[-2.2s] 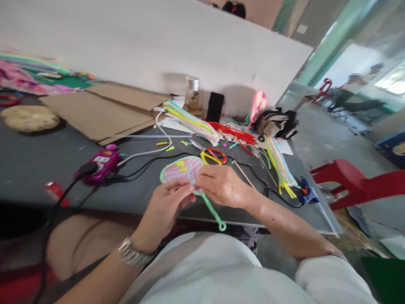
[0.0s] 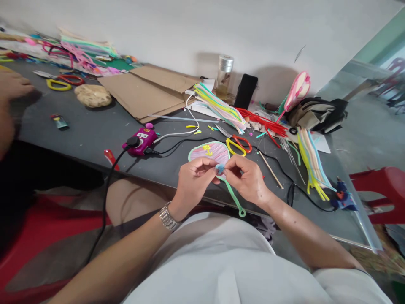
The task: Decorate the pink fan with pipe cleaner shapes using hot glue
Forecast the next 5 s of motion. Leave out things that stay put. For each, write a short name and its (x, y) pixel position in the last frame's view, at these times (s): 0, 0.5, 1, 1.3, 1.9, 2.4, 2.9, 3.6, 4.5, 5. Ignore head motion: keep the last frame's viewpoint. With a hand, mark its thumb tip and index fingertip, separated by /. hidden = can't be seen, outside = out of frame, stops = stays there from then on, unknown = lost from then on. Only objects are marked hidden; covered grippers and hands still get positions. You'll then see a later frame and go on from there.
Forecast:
light blue pipe cleaner: (220, 168) (221, 169) (222, 169) (223, 171) (224, 172) (224, 171) (223, 171) (226, 171) (226, 175) (225, 176)
left hand: (221, 169)/(219, 168) (225, 172)/(226, 173) (226, 170)/(225, 173) (226, 170)/(223, 176) (221, 173)/(223, 175) (224, 171)/(223, 176) (224, 174)/(225, 172) (223, 173)/(226, 173) stops
right hand: (226, 171)/(229, 177) (227, 174)/(227, 181) (226, 172)/(228, 178) (228, 174)/(225, 179) (224, 175)/(228, 177) (228, 175)/(229, 180) (229, 174)/(231, 179) (227, 173)/(231, 179) (226, 179)/(231, 180) (228, 178)/(230, 181)

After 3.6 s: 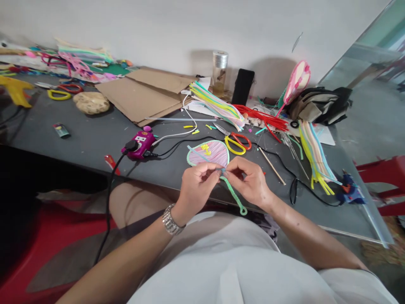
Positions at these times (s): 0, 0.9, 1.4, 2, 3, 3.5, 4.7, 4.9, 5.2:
light blue pipe cleaner: (223, 171) (223, 174) (222, 175) (220, 171) (219, 176) (219, 176) (221, 182) (222, 182) (221, 178)
left hand: (220, 172)/(223, 172) (218, 174)/(224, 175) (220, 175)/(223, 175) (224, 177)/(222, 171) (223, 177)/(217, 182) (222, 178)/(217, 174) (219, 182)/(219, 182) (215, 181)/(220, 184) (215, 181)/(219, 186)
right hand: (224, 172)/(228, 178) (224, 178)/(229, 179) (226, 177)/(228, 181) (225, 175)/(228, 177) (224, 179)/(226, 182) (223, 180)/(224, 183) (221, 183)/(225, 184) stops

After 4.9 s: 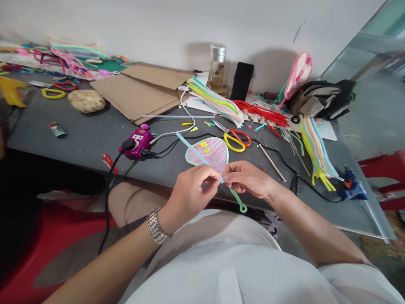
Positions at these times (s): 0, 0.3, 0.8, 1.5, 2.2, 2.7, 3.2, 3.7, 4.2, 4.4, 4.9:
light blue pipe cleaner: (221, 180) (220, 176) (219, 179) (216, 185) (217, 170) (218, 175) (218, 173) (218, 176) (218, 173) (218, 170) (216, 177)
left hand: (214, 180)/(219, 182) (214, 180)/(218, 184) (213, 181)/(216, 188) (220, 185)/(213, 184) (221, 177)/(214, 172) (221, 179)/(217, 178) (220, 178)/(215, 176) (220, 178)/(216, 180) (221, 178)/(217, 179) (222, 176)/(217, 173) (218, 178)/(215, 176)
right hand: (222, 182)/(228, 183) (223, 182)/(228, 183) (224, 183)/(227, 184) (219, 186)/(225, 187) (218, 173)/(225, 176) (221, 178)/(225, 181) (218, 178)/(222, 178) (217, 178)/(224, 179) (219, 177)/(224, 178) (219, 174)/(223, 177) (221, 174)/(220, 177)

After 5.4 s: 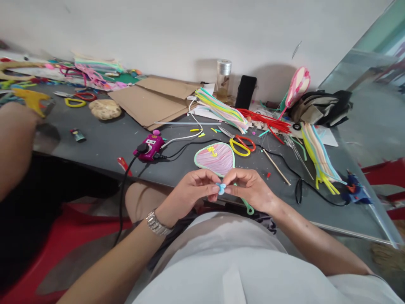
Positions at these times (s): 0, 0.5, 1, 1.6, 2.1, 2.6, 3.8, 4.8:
light blue pipe cleaner: (221, 188) (218, 174) (221, 173) (223, 175) (222, 176) (221, 174) (224, 176) (222, 177)
left hand: (222, 188)/(217, 186) (214, 176)/(213, 175) (218, 178)/(221, 176) (217, 178)/(223, 177) (216, 177)/(222, 174) (216, 176)/(219, 176) (218, 177)/(220, 179) (216, 179)/(222, 180)
right hand: (222, 189)/(223, 189) (224, 177)/(223, 178) (226, 177)/(223, 179) (222, 177)/(222, 178) (223, 176)/(222, 178) (221, 178)/(223, 179) (225, 178)/(226, 179) (224, 182)/(224, 183)

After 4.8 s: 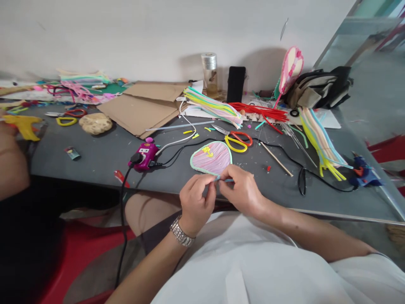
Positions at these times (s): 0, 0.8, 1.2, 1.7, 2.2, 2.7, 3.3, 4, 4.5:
light blue pipe cleaner: (218, 178) (215, 178) (214, 179) (209, 178) (204, 176) (203, 175) (201, 175) (205, 176) (208, 179)
left hand: (211, 182)/(218, 181) (206, 180)/(213, 179) (206, 183)/(212, 181) (202, 183)/(207, 180) (197, 179)/(202, 178) (198, 177)/(201, 177) (198, 177)/(201, 177) (200, 178)/(203, 177) (201, 182)/(207, 180)
right hand: (221, 183)/(221, 184) (213, 184)/(216, 184) (211, 186)/(215, 184) (206, 181)/(213, 181) (203, 179)/(206, 180) (205, 181)/(207, 178) (207, 178)/(206, 178) (204, 178)/(209, 181) (205, 185)/(211, 182)

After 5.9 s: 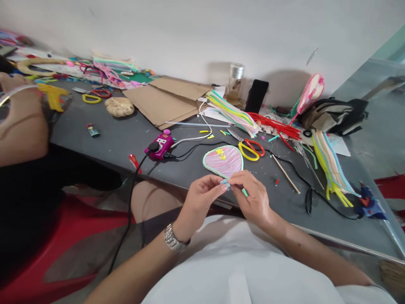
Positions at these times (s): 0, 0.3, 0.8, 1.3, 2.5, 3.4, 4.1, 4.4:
light blue pipe cleaner: (225, 182) (223, 183) (223, 185) (225, 181) (227, 183) (235, 175) (236, 178) (237, 174)
left hand: (230, 184)/(226, 187) (227, 183)/(223, 187) (228, 187)/(222, 191) (226, 182)/(223, 188) (233, 184)/(227, 189) (238, 178)/(233, 180) (240, 180)/(235, 185) (240, 176)/(236, 180)
right hand: (233, 185)/(227, 186) (229, 186)/(228, 188) (228, 189)/(228, 194) (227, 182)/(228, 188) (232, 187)/(236, 191) (238, 179)/(241, 182) (240, 181)/(242, 184) (239, 177)/(240, 178)

